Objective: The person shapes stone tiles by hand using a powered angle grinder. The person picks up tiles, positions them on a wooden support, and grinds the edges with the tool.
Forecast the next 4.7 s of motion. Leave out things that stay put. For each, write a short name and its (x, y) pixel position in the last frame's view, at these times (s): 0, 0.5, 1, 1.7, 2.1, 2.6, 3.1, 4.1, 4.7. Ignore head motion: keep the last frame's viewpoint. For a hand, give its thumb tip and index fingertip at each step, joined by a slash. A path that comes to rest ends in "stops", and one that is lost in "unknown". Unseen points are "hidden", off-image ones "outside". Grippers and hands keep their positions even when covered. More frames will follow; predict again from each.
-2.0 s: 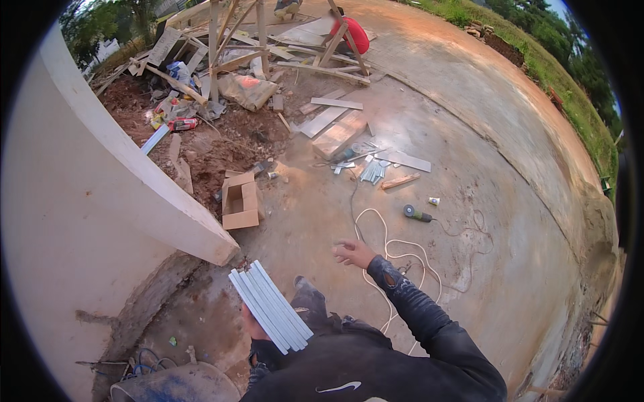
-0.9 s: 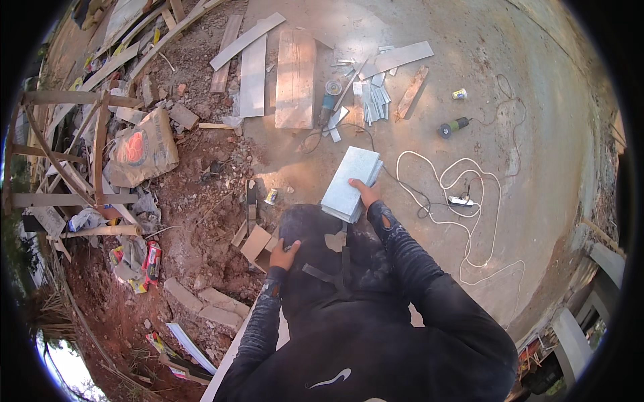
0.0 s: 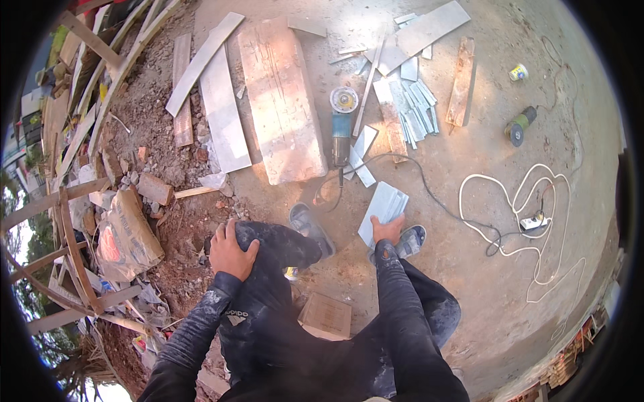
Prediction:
teal angle grinder: (342, 125) (342, 125) (342, 125) (342, 125) (342, 125) (346, 135) (355, 118) (484, 207) (479, 201)
left hand: (254, 242)/(231, 220) (375, 165)/(369, 151) (414, 196)/(418, 177) (411, 189)/(416, 167) (415, 179)/(416, 160) (380, 112)/(379, 106) (312, 109)/(313, 102) (344, 180)/(334, 169) (359, 155)/(349, 152)
right hand: (374, 218)/(406, 213) (369, 211)/(398, 220) (377, 209)/(407, 217) (386, 214)/(407, 215) (385, 205)/(410, 215) (329, 146)/(352, 137) (345, 136)/(358, 131) (473, 227)/(488, 219) (466, 218)/(483, 211)

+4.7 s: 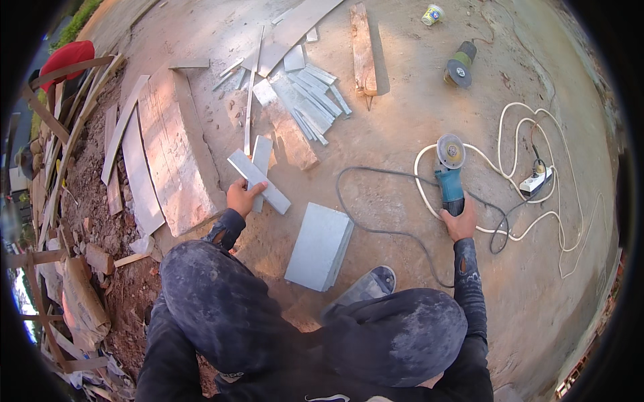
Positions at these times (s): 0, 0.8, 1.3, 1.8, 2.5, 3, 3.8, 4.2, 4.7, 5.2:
speckled pale blue stone tile: (317, 245) (317, 245) (317, 245) (317, 245) (317, 245) (317, 245) (315, 247) (309, 246) (279, 221) (243, 205)
pair of narrow stone strips: (260, 178) (162, 200) (174, 190) (171, 187) (168, 183) (171, 192) stops
pile of thin stone offcuts: (311, 99) (311, 99) (311, 99) (305, 100) (319, 86) (316, 93) stops
left hand: (264, 183)/(256, 185) (159, 201)/(162, 202) (173, 187)/(160, 191) (183, 191)/(156, 188) (179, 192)/(158, 190) (175, 187)/(149, 189) (303, 242)/(297, 242) (299, 236)/(300, 238) (277, 204)/(291, 207) (246, 198)/(279, 212)
right hand: (446, 211)/(463, 191) (369, 208)/(365, 187) (451, 261)/(454, 251) (327, 124)/(313, 110) (322, 118)/(308, 104) (341, 183)/(346, 178) (346, 218)/(355, 216) (347, 214)/(354, 216) (306, 174)/(298, 170) (268, 149)/(270, 144)

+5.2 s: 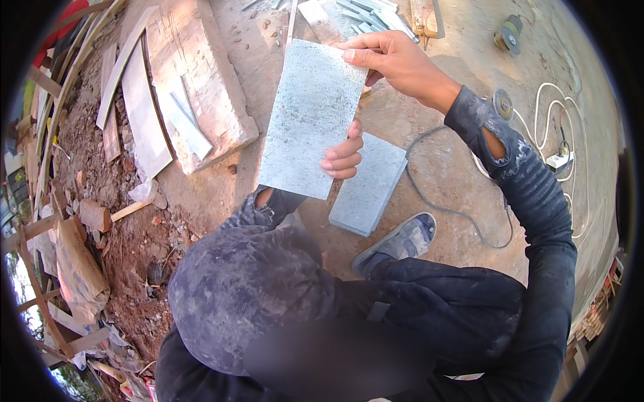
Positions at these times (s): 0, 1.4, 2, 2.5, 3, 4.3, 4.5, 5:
teal angle grinder: (499, 113) (499, 113) (499, 113) (498, 132) (500, 134) (437, 21) (357, 16) (373, 43)
speckled pale blue stone tile: (313, 118) (343, 60) (335, 51) stops
pair of narrow stone strips: (186, 121) (186, 121) (183, 122) (219, 118) (192, 105) (291, 122) stops
left hand: (310, 112)/(355, 133) (333, 71)/(327, 71) (186, 131)/(168, 133) (242, 134)/(223, 123) (206, 118)/(187, 120) (383, 140)/(377, 118) (356, 112)/(356, 95) (353, 107)/(361, 109)
right hand: (346, 56)/(339, 55) (368, 60)/(369, 57) (496, 134)/(522, 129) (485, 153)/(507, 149) (490, 151)/(504, 151) (423, 46)/(421, 51) (339, 44)/(343, 46) (350, 59)/(357, 63)

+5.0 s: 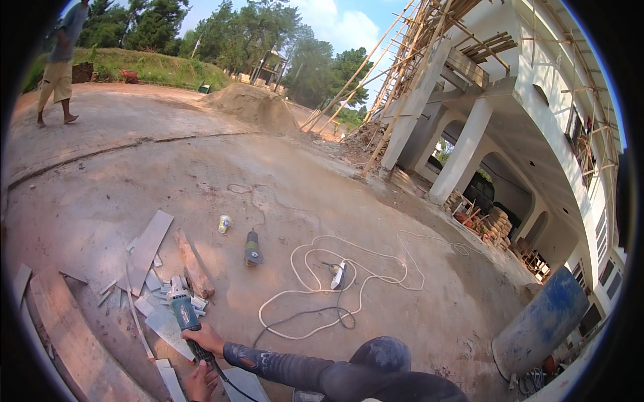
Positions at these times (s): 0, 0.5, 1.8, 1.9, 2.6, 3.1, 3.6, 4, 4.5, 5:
teal angle grinder: (187, 318) (185, 327) (197, 329) (198, 333) (193, 354) (188, 352) (177, 342) (198, 349) (182, 341) (202, 348)
left hand: (201, 361)/(206, 362) (205, 368)/(204, 370) (196, 361)/(195, 364) (190, 359)/(190, 361) stops
right hand: (182, 332)/(186, 334) (182, 343)/(187, 343) (216, 350)/(217, 343) (218, 356)/(219, 348) (210, 377)/(212, 366) (204, 376)/(205, 367) (194, 365)/(196, 353) (217, 373)/(217, 362) (197, 363)/(200, 351) (220, 371)/(220, 361)

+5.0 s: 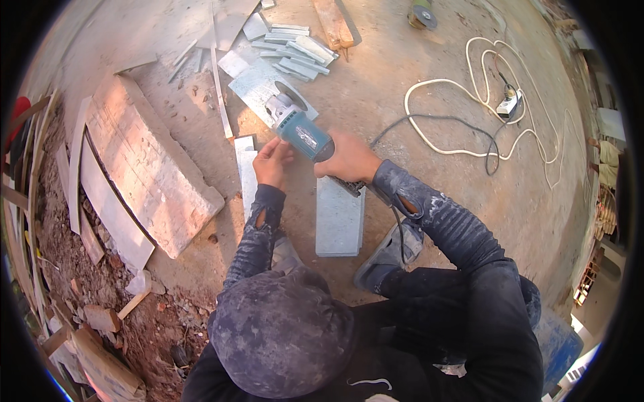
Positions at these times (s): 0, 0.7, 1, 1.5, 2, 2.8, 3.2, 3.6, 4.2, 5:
teal angle grinder: (305, 135) (302, 124) (329, 128) (281, 117) (369, 69) (407, 96) (419, 127) (421, 131) (424, 130) (426, 132)
speckled pale blue stone tile: (272, 95) (265, 99) (270, 94) (273, 94) (266, 105) (142, 189) (147, 187) stops
pale blue stone tile: (338, 215) (338, 215) (338, 215) (338, 215) (338, 215) (338, 215) (338, 215) (340, 208) (325, 187) (252, 151)
left hand: (284, 142)/(281, 138) (283, 142)/(267, 129) (289, 139)/(272, 126) (292, 136)/(279, 127) (269, 137)/(271, 135) (150, 219)/(145, 222) (224, 203)/(220, 200) (323, 218)/(310, 214) (334, 217)/(294, 177) (194, 166)/(274, 130)
right hand: (319, 169)/(326, 147) (318, 159)/(321, 136) (354, 155)/(350, 129) (309, 137)/(303, 110) (395, 110)/(385, 85) (411, 134)/(411, 123) (412, 149)/(410, 141) (414, 150)/(413, 146) (417, 154)/(417, 149) (419, 156)/(419, 152)

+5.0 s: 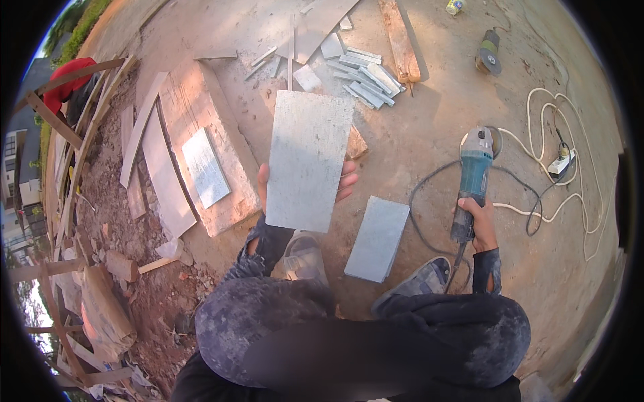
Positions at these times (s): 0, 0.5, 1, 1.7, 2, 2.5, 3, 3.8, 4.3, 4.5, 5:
pale blue stone tile: (307, 161) (332, 147) (331, 130) (331, 129) (301, 160) (279, 173) (286, 173) (293, 174) (322, 141) (321, 133) (330, 139)
left hand: (254, 160)/(332, 147) (309, 149)/(317, 144) (310, 136)/(317, 131) (307, 141)/(317, 128) (295, 140)/(316, 143) (271, 138)/(322, 122) (286, 136)/(333, 115) (299, 152)/(362, 149) (300, 136)/(309, 133) (307, 137)/(311, 129) (304, 137)/(314, 132)

